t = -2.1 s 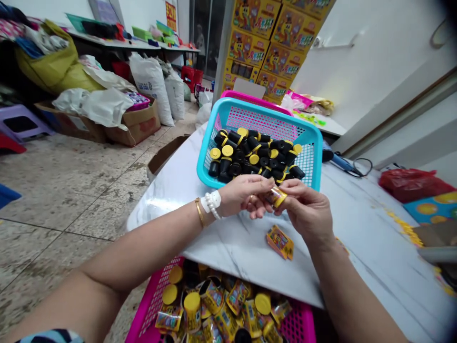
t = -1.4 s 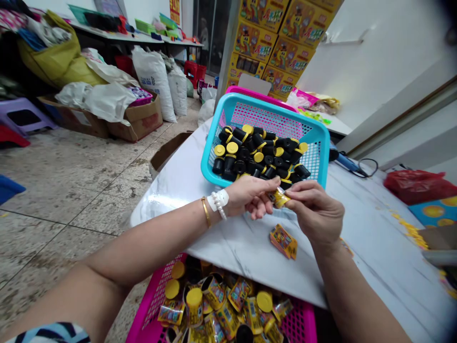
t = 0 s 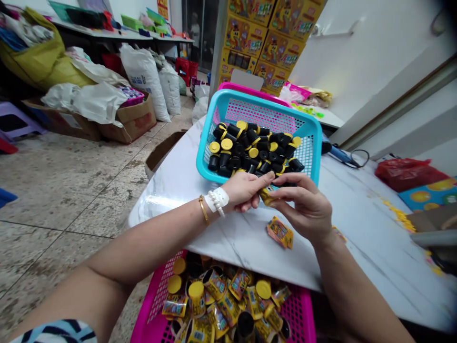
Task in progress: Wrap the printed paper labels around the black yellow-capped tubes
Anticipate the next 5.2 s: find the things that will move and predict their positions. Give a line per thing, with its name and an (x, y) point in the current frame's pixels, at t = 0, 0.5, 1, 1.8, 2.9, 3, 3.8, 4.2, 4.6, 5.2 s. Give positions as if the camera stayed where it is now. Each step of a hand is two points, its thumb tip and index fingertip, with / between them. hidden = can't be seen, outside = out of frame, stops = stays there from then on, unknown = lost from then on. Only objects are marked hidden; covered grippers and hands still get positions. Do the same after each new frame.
black yellow-capped tube with printed label: (267, 195) (255, 287) hidden hidden hidden hidden hidden hidden hidden hidden
yellow printed label sleeve: hidden hidden (278, 224) (278, 176) (273, 182) (273, 180) (266, 177) (272, 180) (265, 175) (266, 172)
left hand: (280, 170)/(264, 195) (285, 175)/(268, 185) (288, 189)/(269, 200) (272, 169)/(264, 184) (274, 182)/(269, 184) (273, 181)/(267, 186) (266, 173)/(262, 175) (271, 174)/(267, 177) (264, 168)/(264, 170) (268, 167)/(265, 171)
right hand: (271, 200)/(268, 198) (273, 314)/(260, 297) (284, 219)/(280, 218) (284, 169)/(282, 186) (273, 185)/(270, 197) (273, 184)/(271, 201) (296, 168)/(295, 155) (282, 182)/(277, 175) (289, 177)/(283, 169) (286, 180)/(287, 173)

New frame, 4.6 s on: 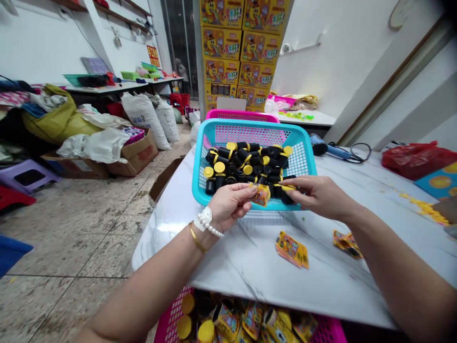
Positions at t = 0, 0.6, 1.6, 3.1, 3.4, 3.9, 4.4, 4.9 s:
yellow printed label sleeve: (261, 194) (260, 192) (266, 197) (268, 203) (267, 204) (275, 210) (273, 213) (271, 215)
black yellow-capped tube: (287, 193) (278, 192) (279, 201) (273, 205) (273, 208) (277, 211) (275, 215) (272, 217)
left hand: (258, 187)/(258, 190) (261, 187)/(259, 191) (266, 184)/(260, 186) (278, 199)/(270, 202) (282, 201)/(274, 202) (279, 198)/(274, 212) (277, 193)/(271, 217) (276, 190)/(271, 221)
right hand: (287, 191)/(280, 183) (282, 198)/(282, 189) (284, 210)/(289, 196) (275, 213)/(279, 202) (276, 208)/(274, 206) (282, 214)/(281, 206) (281, 218)/(283, 214) (280, 222)/(277, 212)

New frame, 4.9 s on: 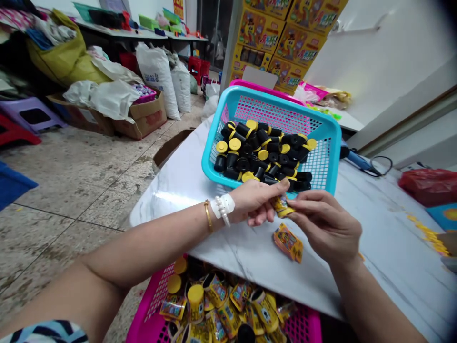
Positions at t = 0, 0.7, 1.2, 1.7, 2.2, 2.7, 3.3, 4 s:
black yellow-capped tube: (282, 206) (279, 209) (285, 204) (291, 211) hidden hidden hidden hidden
yellow printed label sleeve: hidden hidden hidden hidden hidden (279, 235) (257, 249) (246, 289)
left hand: (295, 178)/(279, 210) (302, 184)/(278, 207) (298, 186)/(279, 201) (298, 182)/(284, 208) (300, 194)/(278, 200) (296, 207)/(281, 210) (259, 253)/(249, 261) (239, 271)/(231, 277)
right hand: (288, 213)/(290, 202) (289, 217)/(288, 209) (289, 209)/(294, 199) (288, 219)/(295, 204) (284, 255)/(274, 253) (279, 232)/(272, 229) (274, 255)/(271, 237) (253, 277)/(255, 295)

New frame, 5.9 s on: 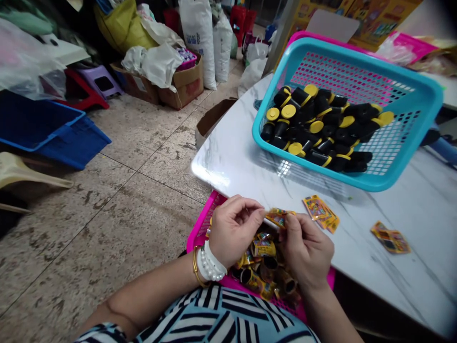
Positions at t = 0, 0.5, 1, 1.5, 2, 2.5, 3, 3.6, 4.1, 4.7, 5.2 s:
yellow printed label sleeve: (278, 217) (267, 212) (263, 197) (267, 193) (267, 195) (270, 200) (272, 205) (275, 221) (286, 217) (280, 229) (279, 237)
black yellow-capped tube: hidden hidden (298, 145) (295, 199) (290, 201) (293, 205) (291, 215) (283, 225) (291, 219) (284, 230) (283, 238)
left hand: (264, 211)/(263, 213) (265, 212)/(264, 217) (264, 194)/(258, 200) (266, 191)/(259, 196) (267, 192)/(260, 195) (266, 194)/(264, 201) (272, 198)/(266, 205) (277, 218)/(273, 205) (295, 210)/(289, 207) (287, 238)/(292, 226) (289, 254)/(297, 235)
right hand: (286, 217)/(283, 232) (274, 220)/(267, 222) (291, 144)/(299, 143) (300, 204)/(295, 187) (294, 211)/(297, 192) (296, 216)/(301, 198) (296, 227)/(295, 211) (287, 237)/(294, 214) (292, 230)/(301, 212) (288, 234)/(289, 225) (287, 242)/(285, 234)

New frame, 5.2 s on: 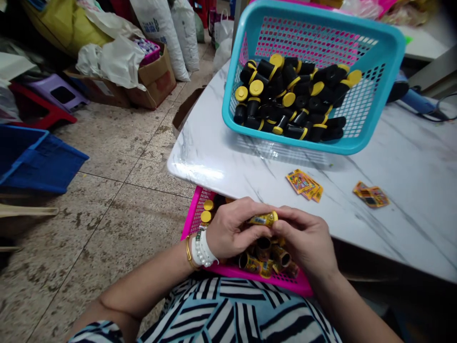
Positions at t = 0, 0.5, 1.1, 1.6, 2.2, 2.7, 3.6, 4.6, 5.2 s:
yellow printed label sleeve: (262, 220) (263, 231) (257, 221) (246, 216) hidden hidden hidden hidden hidden
black yellow-capped tube: (266, 220) (264, 233) (260, 225) (247, 218) hidden hidden hidden hidden hidden
yellow printed label sleeve: hidden hidden (298, 180) (298, 180) (259, 211) (267, 207) (236, 179) (239, 186) (233, 185)
black yellow-capped tube: hidden hidden hidden hidden hidden hidden (265, 113) (265, 184) (266, 183)
left hand: (272, 234)/(277, 214) (263, 215)/(258, 229) (270, 220)/(263, 228) (244, 210)/(238, 206) (255, 205)/(256, 206) (263, 206)/(259, 205) (237, 177)/(239, 183) (239, 183)/(237, 191) (235, 183)/(232, 187)
right hand: (270, 223)/(268, 215) (271, 234)/(268, 225) (290, 208)/(285, 198) (298, 182)/(298, 182) (266, 205)/(265, 210) (276, 200)/(274, 212) (260, 116)/(268, 109) (266, 190)/(265, 186) (273, 187)/(271, 172)

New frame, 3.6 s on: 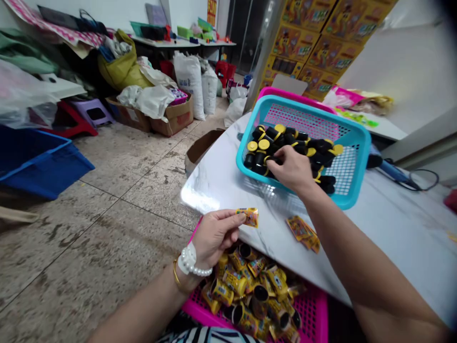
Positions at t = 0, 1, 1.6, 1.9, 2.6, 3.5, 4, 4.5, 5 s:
yellow printed label sleeve: (248, 217) (251, 224) (245, 222) (252, 226) (252, 227) (265, 231) (262, 230) (261, 230) (257, 231)
black yellow-capped tube: (273, 163) (271, 225) (272, 224) (272, 230) (271, 231) (285, 233) (282, 237) (279, 240) (288, 228)
left hand: (249, 215)/(248, 221) (250, 221)/(247, 227) (246, 220)/(242, 223) (253, 224)/(251, 226) (253, 222)/(252, 232) (263, 225)/(263, 234) (264, 223)/(262, 232) (258, 222)/(260, 232) (261, 229)/(256, 233)
right hand: (270, 164)/(276, 160) (272, 231)/(271, 227) (279, 230)/(278, 214) (283, 229)/(281, 216) (274, 240)/(282, 227) (293, 230)/(290, 223) (285, 241)/(290, 229) (279, 247)/(283, 234) (287, 238)/(292, 221)

